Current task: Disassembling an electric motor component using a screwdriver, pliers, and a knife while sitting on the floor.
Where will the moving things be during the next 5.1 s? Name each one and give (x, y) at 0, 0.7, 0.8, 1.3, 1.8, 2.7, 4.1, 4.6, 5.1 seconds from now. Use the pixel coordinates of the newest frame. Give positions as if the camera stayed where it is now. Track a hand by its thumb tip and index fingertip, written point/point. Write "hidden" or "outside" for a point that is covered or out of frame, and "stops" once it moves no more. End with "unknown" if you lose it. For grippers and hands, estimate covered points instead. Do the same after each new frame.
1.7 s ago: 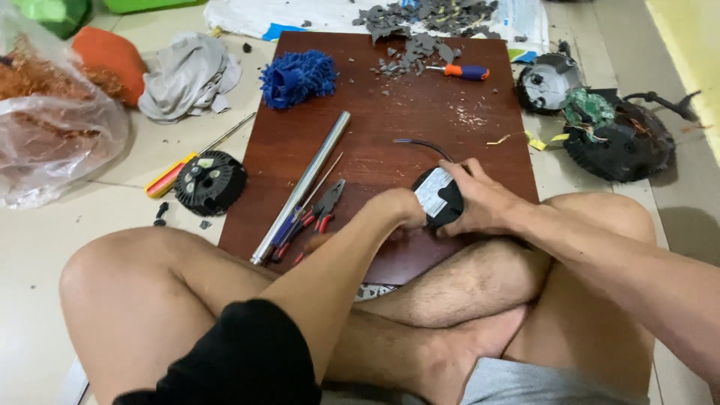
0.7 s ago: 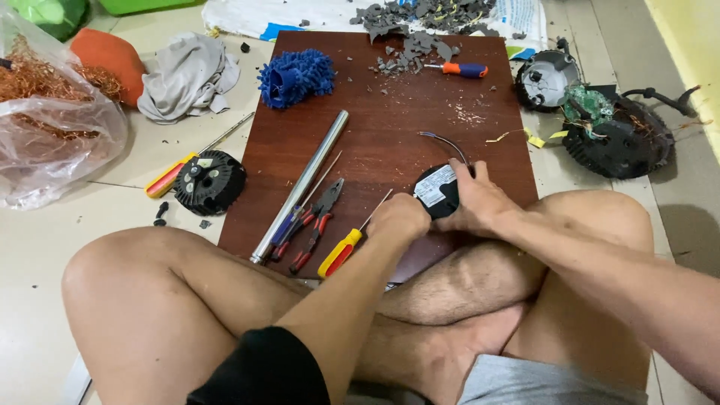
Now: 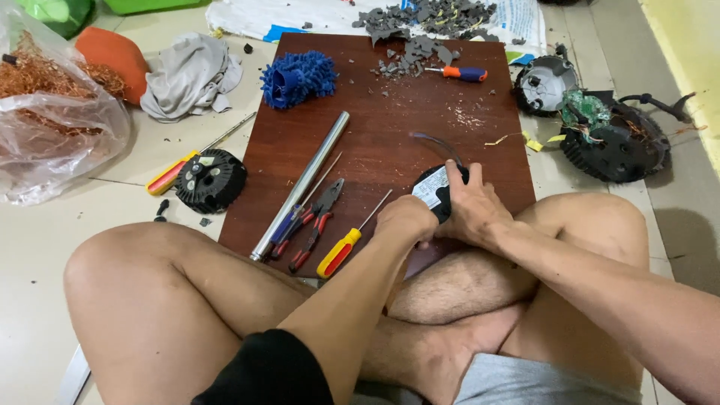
round black motor housing with cable: (439, 196) (458, 188) (452, 191) (446, 194) stops
black motor cover with white label: (436, 191) (457, 182) (451, 185) (445, 190) stops
small knife with wooden handle: hidden (376, 274) (386, 268) (420, 222) (361, 229) hidden hidden hidden (411, 244)
left hand: (423, 229)/(420, 237) (409, 219)/(412, 241) (413, 224)/(417, 246) (418, 229)/(423, 244) (422, 209)/(406, 205) (426, 217)/(420, 225) (424, 220)/(433, 231) (425, 212)/(428, 224) (351, 199)/(353, 212)
right hand: (437, 230)/(451, 164) (452, 217)/(477, 154) (446, 221)/(470, 158) (442, 228)/(460, 162) (451, 228)/(452, 158) (450, 225)/(461, 158) (451, 227)/(461, 159) (448, 224)/(465, 160) (446, 226)/(458, 157)

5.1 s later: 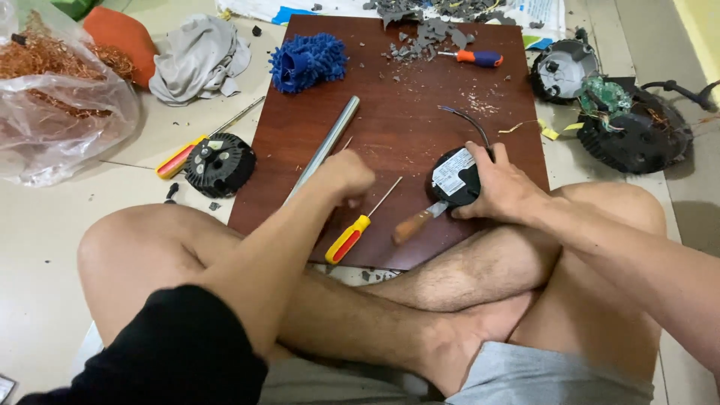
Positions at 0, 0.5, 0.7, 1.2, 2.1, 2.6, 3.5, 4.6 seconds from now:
round black motor housing with cable: (457, 179) (457, 178) (457, 179) (462, 178) (459, 177) (466, 174) (472, 165) (452, 183)
black motor cover with white label: (456, 174) (456, 173) (456, 174) (461, 173) (458, 172) (465, 169) (472, 157) (451, 176)
small knife with wooden handle: (420, 222) (420, 222) (420, 222) (420, 222) (420, 222) (419, 216) (393, 220) hidden
blue-handled screwdriver: (343, 146) (343, 146) (323, 174) (382, 237) (398, 216) (409, 209) (392, 210) (425, 208)
left hand: (361, 187)/(363, 200) (311, 196)/(303, 183) (308, 199)/(300, 194) (375, 238)/(392, 232) (391, 224)/(394, 222) (404, 216)/(402, 218) (392, 218)/(402, 205) (420, 223)/(430, 210)
right hand: (458, 216)/(473, 145) (459, 216)/(469, 143) (460, 217)/(468, 143) (464, 215)/(468, 144) (463, 217)/(468, 141) (466, 208)/(475, 139) (466, 197)/(481, 135) (442, 196)/(461, 158)

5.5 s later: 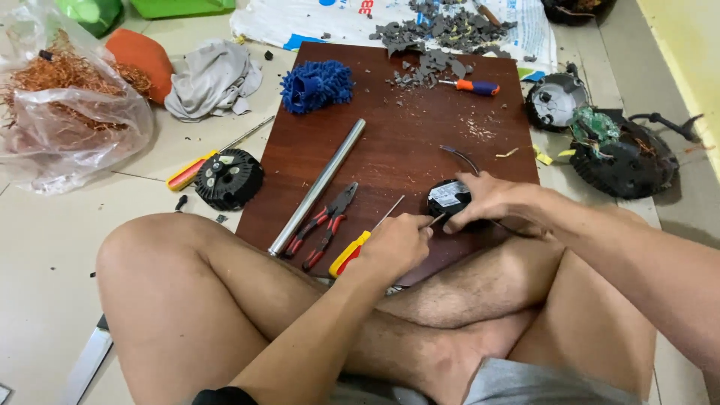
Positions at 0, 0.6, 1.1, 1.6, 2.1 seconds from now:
round black motor housing with cable: (452, 204) (443, 207) (440, 218) (443, 226) (444, 235)
black motor cover with white label: (450, 196) (443, 199) (438, 210) (452, 210) hidden
blue-handled screwdriver: (432, 223) (425, 232) (419, 240) stops
left hand: (425, 232)/(433, 226) (425, 234)/(422, 237) (412, 256)/(418, 244) (411, 254)/(416, 251) (403, 257)/(408, 255)
right hand: (442, 233)/(456, 178) (431, 234)/(452, 182) (438, 250)/(435, 187) (441, 249)/(458, 166) (487, 280)/(485, 262)

